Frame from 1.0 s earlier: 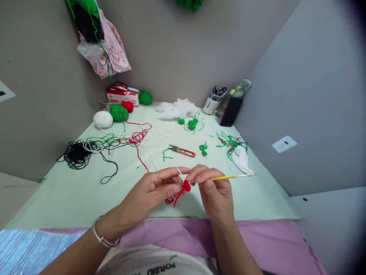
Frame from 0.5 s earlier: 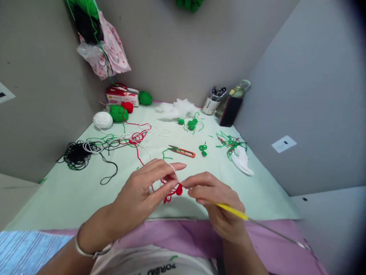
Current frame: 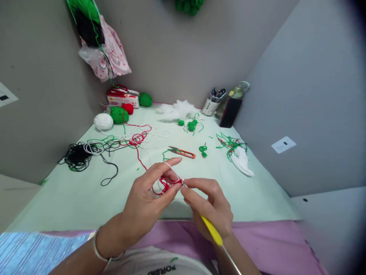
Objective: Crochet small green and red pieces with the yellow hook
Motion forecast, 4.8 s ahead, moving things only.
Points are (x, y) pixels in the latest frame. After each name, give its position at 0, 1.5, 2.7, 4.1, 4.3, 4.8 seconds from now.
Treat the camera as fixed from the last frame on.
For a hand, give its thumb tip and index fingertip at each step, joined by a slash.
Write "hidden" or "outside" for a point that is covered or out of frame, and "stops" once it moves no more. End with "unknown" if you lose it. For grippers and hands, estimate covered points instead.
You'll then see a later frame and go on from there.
yellow crochet hook: (210, 228) (213, 174) (225, 192) (223, 192) (218, 203) (222, 183)
right hand: (189, 195)/(177, 191) (200, 173)/(190, 176) (201, 185)/(190, 182) (201, 186)/(191, 185) (195, 192)/(186, 188) (204, 182)/(194, 184)

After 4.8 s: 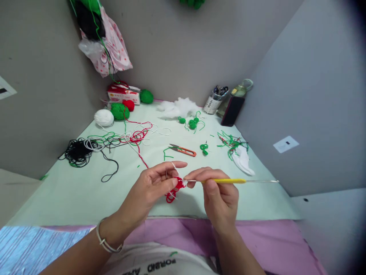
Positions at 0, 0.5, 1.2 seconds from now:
yellow crochet hook: (225, 181) (212, 221) (210, 196)
left hand: (180, 178)/(186, 165) (182, 178)/(183, 162) (184, 176)/(182, 158)
right hand: (206, 180)/(197, 181) (188, 193)/(178, 186) (188, 183)/(180, 176)

